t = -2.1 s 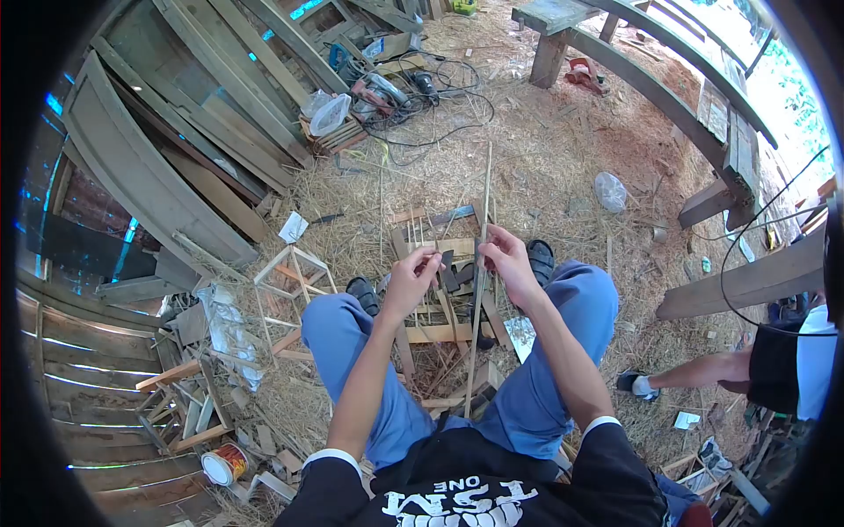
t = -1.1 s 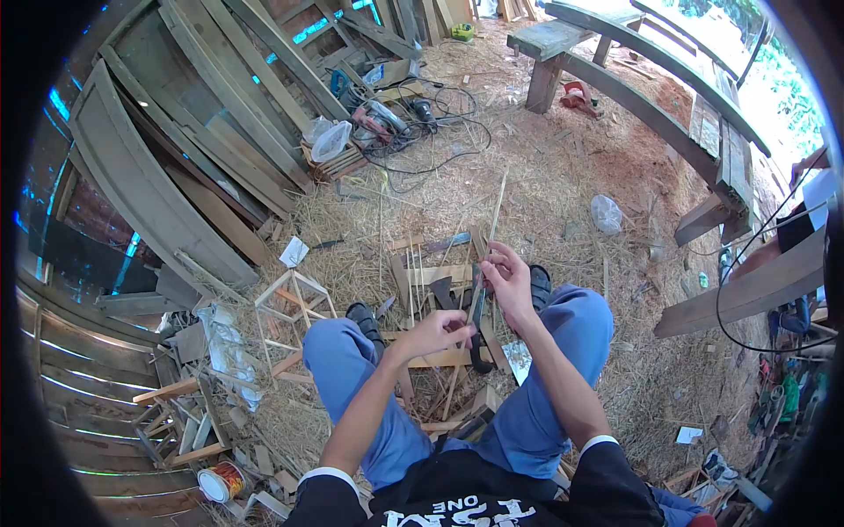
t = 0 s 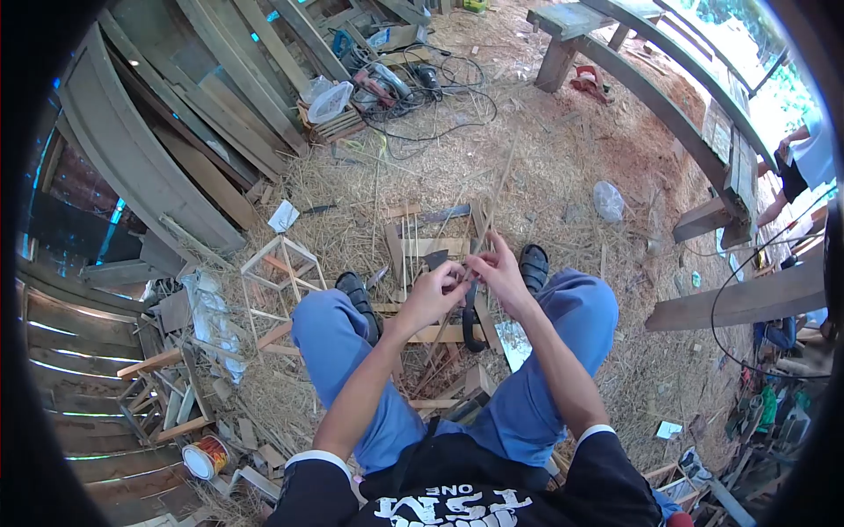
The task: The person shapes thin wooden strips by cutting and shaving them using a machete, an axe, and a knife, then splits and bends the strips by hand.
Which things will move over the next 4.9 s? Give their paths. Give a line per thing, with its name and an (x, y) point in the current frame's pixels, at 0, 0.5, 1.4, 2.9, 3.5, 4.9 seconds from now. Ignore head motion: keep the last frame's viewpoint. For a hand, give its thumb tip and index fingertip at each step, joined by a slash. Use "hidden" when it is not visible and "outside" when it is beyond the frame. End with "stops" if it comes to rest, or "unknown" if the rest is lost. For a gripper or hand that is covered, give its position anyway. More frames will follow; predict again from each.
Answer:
long thin wooden strip: (477, 253) (482, 263) (502, 219) (416, 229) (478, 228) (503, 213)
left hand: (469, 286)/(463, 277) (464, 287)/(460, 276) (454, 273)/(451, 272) (428, 267)/(431, 265) (441, 281)/(446, 276) (452, 263)/(453, 267)
right hand: (470, 258)/(481, 235) (472, 263)/(482, 243) (494, 247)/(504, 239) (435, 280)/(435, 268) (463, 251)/(451, 246) (477, 236)/(478, 248)

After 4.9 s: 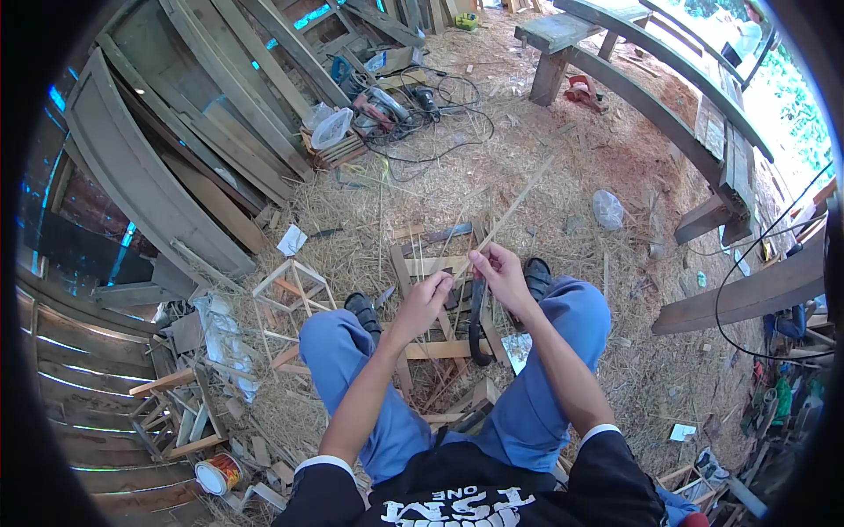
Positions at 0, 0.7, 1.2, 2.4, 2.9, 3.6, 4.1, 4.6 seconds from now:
long thin wooden strip: (496, 229) (508, 233) (498, 227) (485, 221) (487, 234) (493, 237) (480, 224) (415, 241)
left hand: (450, 280)/(452, 284) (448, 277)/(456, 288) (462, 295)/(463, 296) (461, 291)/(467, 291) (462, 291)/(466, 293) (466, 300)/(469, 287) (462, 305)/(462, 284) (434, 316)/(435, 304)
right hand: (472, 253)/(475, 264) (508, 233)/(501, 244) (493, 238)/(490, 247) (475, 251)/(472, 255) (473, 255)/(478, 271) (482, 249)/(482, 266) (467, 256)/(475, 266) (436, 297)/(437, 291)

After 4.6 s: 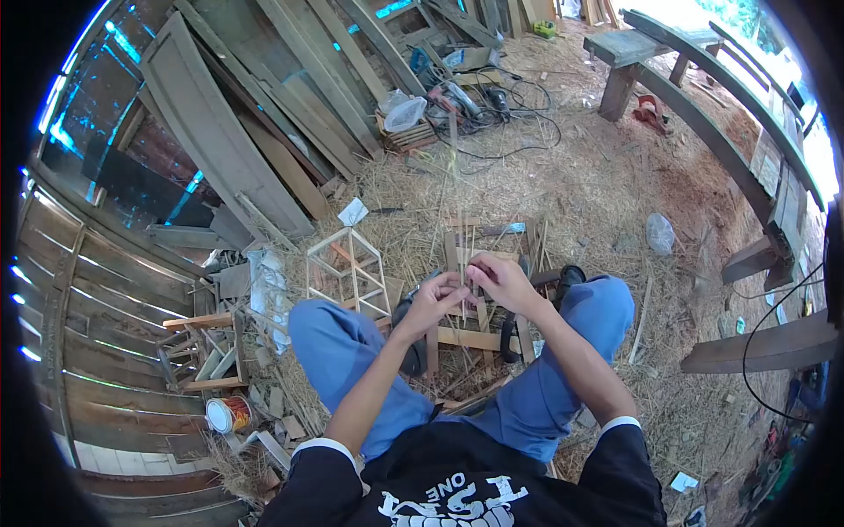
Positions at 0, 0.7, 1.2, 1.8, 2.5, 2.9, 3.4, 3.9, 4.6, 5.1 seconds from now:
long thin wooden strip: (460, 217) (350, 250) (353, 255) (373, 261) (367, 239) (382, 226) (450, 210) (520, 171) (528, 131) (530, 140)
knife with dark handle: (429, 281) (429, 281) (429, 281) (428, 283) (440, 252) (489, 256) (505, 242) (523, 228) (514, 198) (495, 204)
left hand: (466, 290)/(469, 280) (374, 301)/(379, 300) (374, 294)/(376, 293) (392, 296)/(394, 295) (390, 286)/(391, 284) (412, 308)/(413, 303) (442, 299)/(443, 298) (489, 244)/(491, 243) (491, 194)/(500, 196) (485, 204)/(493, 207)
right hand: (470, 271)/(473, 268) (424, 294)/(425, 288) (409, 305)/(412, 292) (414, 278)/(423, 277) (420, 255)/(426, 249) (474, 260)/(482, 239) (497, 255)/(498, 247) (529, 238)/(533, 230) (515, 186)/(516, 178) (486, 201)/(499, 196)

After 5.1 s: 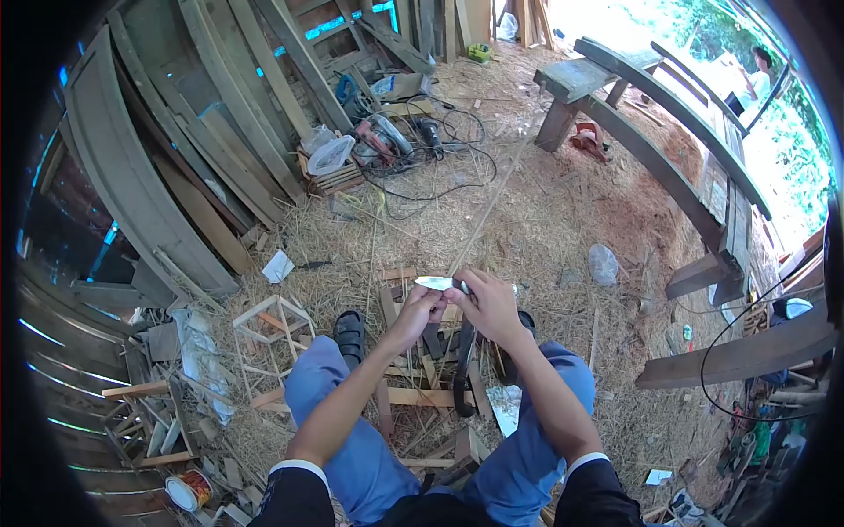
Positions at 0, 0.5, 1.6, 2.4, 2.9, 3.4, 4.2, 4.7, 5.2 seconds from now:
long thin wooden strip: (491, 208) (495, 205) (515, 229) (514, 218) (517, 214) (520, 260) (487, 221) (481, 217) (494, 220)
knife with dark handle: (451, 285) (451, 294) (481, 278) (461, 298) (486, 292) (572, 241) (490, 258) (456, 279) (457, 287)
left hand: (440, 286)/(449, 289) (443, 298)/(450, 294) (456, 301)/(460, 312) (452, 306)/(460, 297) (459, 296)/(467, 295) (460, 322)/(465, 331) (449, 285)/(452, 312) (454, 291)/(461, 299) (451, 291)/(459, 298)
right hand: (447, 294)/(459, 282) (446, 306)/(461, 290) (473, 286)/(489, 280) (448, 312)/(474, 297) (464, 304)/(497, 293) (554, 245)/(572, 256) (493, 275)/(496, 249) (467, 289)/(476, 267) (460, 297)/(479, 280)

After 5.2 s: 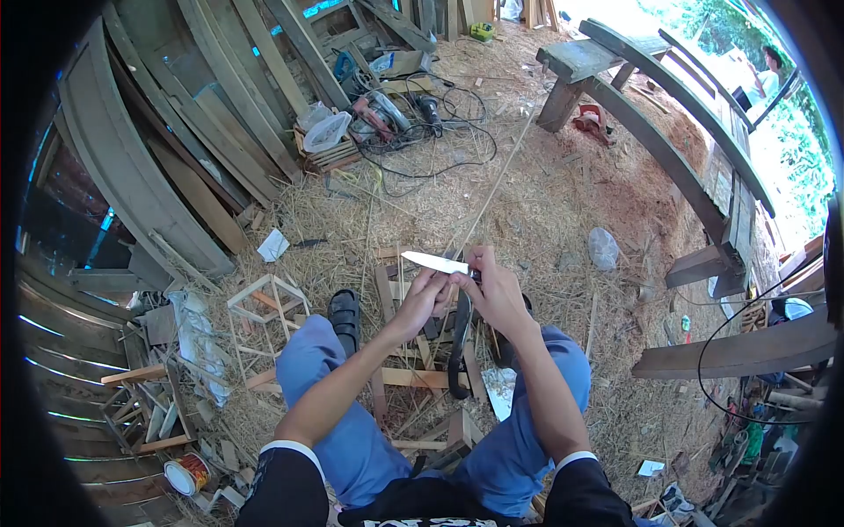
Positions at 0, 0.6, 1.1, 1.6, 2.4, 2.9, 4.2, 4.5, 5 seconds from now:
long thin wooden strip: (491, 198) (503, 203) (497, 201) (490, 214) (482, 201) (496, 200) (482, 202) (470, 183) (490, 193)
knife with dark handle: (448, 266) (451, 276) (463, 269) (504, 238) (447, 268) (453, 274) (502, 234) (457, 236) (449, 246)
left hand: (444, 270)/(452, 277) (446, 283)/(449, 294) (445, 277)/(450, 293) (441, 288)/(441, 302) (444, 272)/(449, 289) (450, 277)/(454, 293) (434, 276)/(446, 283) (435, 255)/(447, 261) (445, 266)/(456, 271)
right hand: (453, 277)/(474, 259) (452, 288)/(483, 267) (466, 276)/(500, 262) (505, 248)/(531, 248) (451, 279)/(479, 271) (454, 286)/(483, 272) (508, 247)/(532, 242) (471, 260)/(482, 233) (466, 273)/(472, 256)

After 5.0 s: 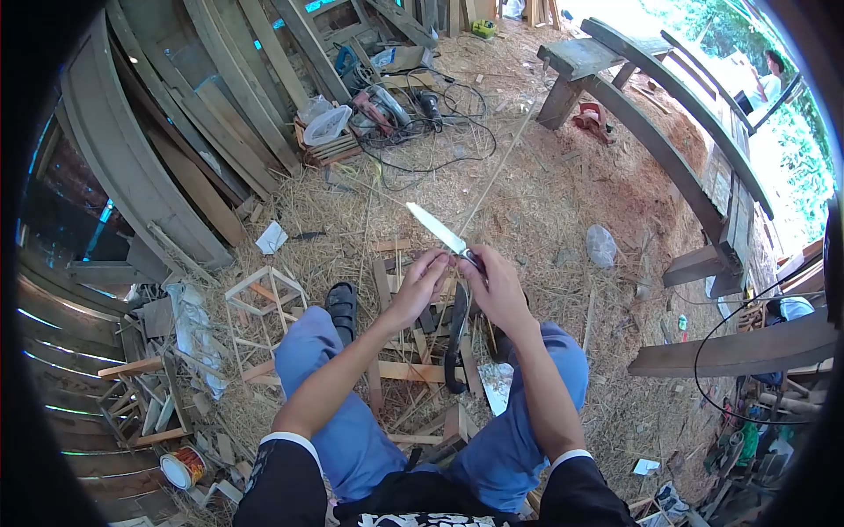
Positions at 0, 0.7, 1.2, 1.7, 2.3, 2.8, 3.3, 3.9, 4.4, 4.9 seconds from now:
long thin wooden strip: (489, 186) (477, 184) (483, 185) (484, 192) (433, 188) (449, 177) (476, 181) (483, 187) (453, 193) (424, 186)
knife with dark handle: (448, 237) (432, 245) (432, 249) (436, 251) (505, 217) (432, 247) (434, 254) (443, 260) (476, 231) (450, 235)
left hand: (443, 257)/(455, 263) (439, 253)/(448, 261) (434, 258)/(444, 268) (436, 258)/(445, 270) (409, 254)/(421, 264) (430, 254)/(439, 257) (436, 260)/(444, 270) (441, 265)/(449, 277) (419, 270)/(429, 284) (414, 249)/(430, 247)
right hand: (465, 265)/(470, 247) (461, 262)/(461, 243) (462, 266)/(460, 246) (470, 267)/(467, 247) (526, 244)/(530, 229) (459, 263)/(463, 246) (458, 270)/(463, 254) (470, 272)/(474, 253) (495, 249)/(504, 235) (474, 252)/(484, 236)

